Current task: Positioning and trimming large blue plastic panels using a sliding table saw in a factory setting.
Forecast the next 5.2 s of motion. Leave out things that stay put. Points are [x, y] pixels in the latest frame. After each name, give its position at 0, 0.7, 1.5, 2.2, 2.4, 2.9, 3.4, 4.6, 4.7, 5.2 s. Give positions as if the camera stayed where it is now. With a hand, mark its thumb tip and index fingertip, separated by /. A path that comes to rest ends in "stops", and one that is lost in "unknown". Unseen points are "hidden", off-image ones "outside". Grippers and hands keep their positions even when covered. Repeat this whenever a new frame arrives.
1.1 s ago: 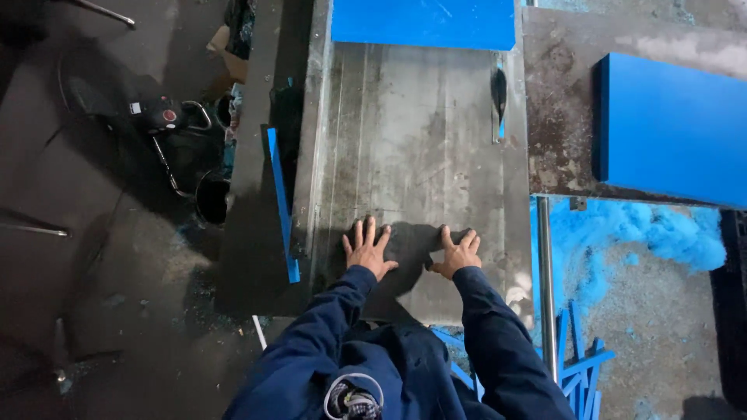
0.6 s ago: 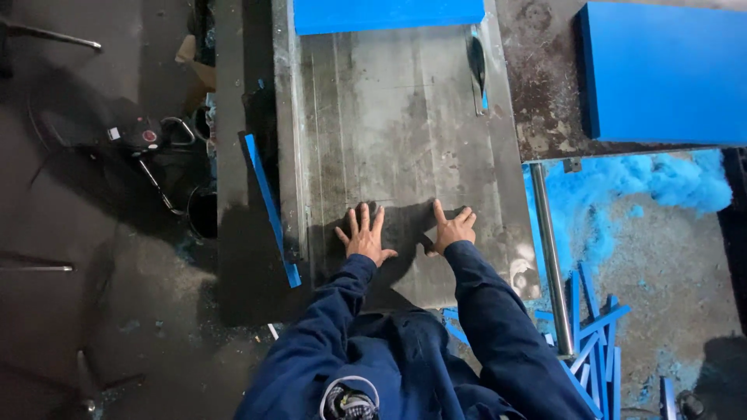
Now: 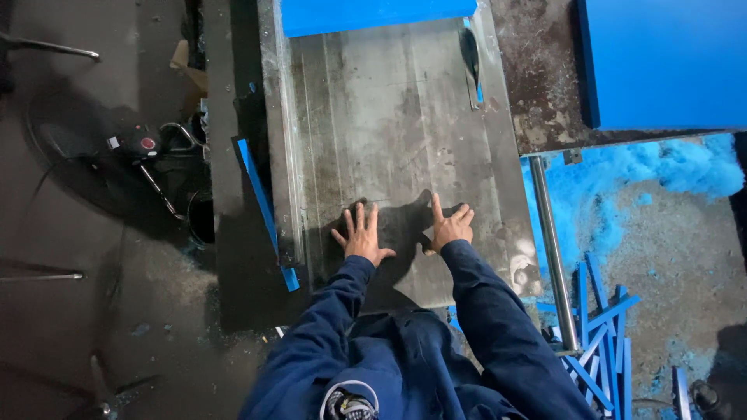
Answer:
large blue plastic panel: [378, 13] [378, 13] [378, 13] [378, 13] [378, 13] [378, 13] outside outside outside outside
left hand: [393, 256]/[375, 206] [391, 254]/[364, 207] [391, 255]/[370, 203] [387, 253]/[368, 202] [388, 253]/[370, 204] [388, 256]/[371, 207] [367, 244]/[357, 188] [365, 26]/outside [362, 24]/outside [357, 17]/outside
right hand: [425, 254]/[437, 194] [426, 252]/[438, 204] [427, 245]/[436, 200] [420, 244]/[434, 191] [421, 244]/[437, 191] [421, 245]/[433, 197] [402, 33]/[422, 1] [391, 21]/[411, 3] [387, 17]/outside [381, 9]/outside

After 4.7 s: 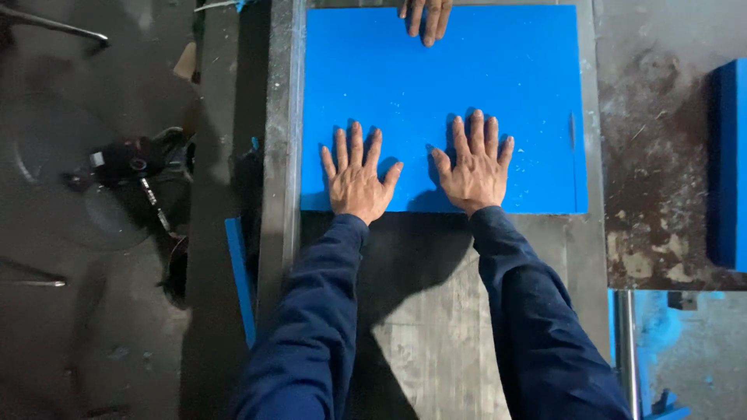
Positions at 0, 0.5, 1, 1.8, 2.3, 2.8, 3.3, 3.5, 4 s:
large blue plastic panel: [441, 108] [432, 93] [436, 97] [447, 344] [445, 306] [468, 325] [546, 316] [629, 254] outside
thin blue plastic strip: hidden hidden [569, 129] [569, 129] [588, 122] hidden hidden hidden hidden
left hand: [400, 165]/[377, 130] [393, 158]/[368, 121] [392, 168]/[368, 129] [413, 394]/[388, 365] [370, 368]/[341, 360] [358, 343]/[346, 342] [405, 358]/[403, 373] [504, 310]/[498, 308] [667, 187]/[647, 164]
right hand: [434, 151]/[460, 118] [427, 147]/[451, 111] [425, 158]/[450, 121] [481, 349]/[495, 324] [575, 184]/[589, 184] [612, 388]/[589, 390] [706, 348]/[684, 337] outside outside

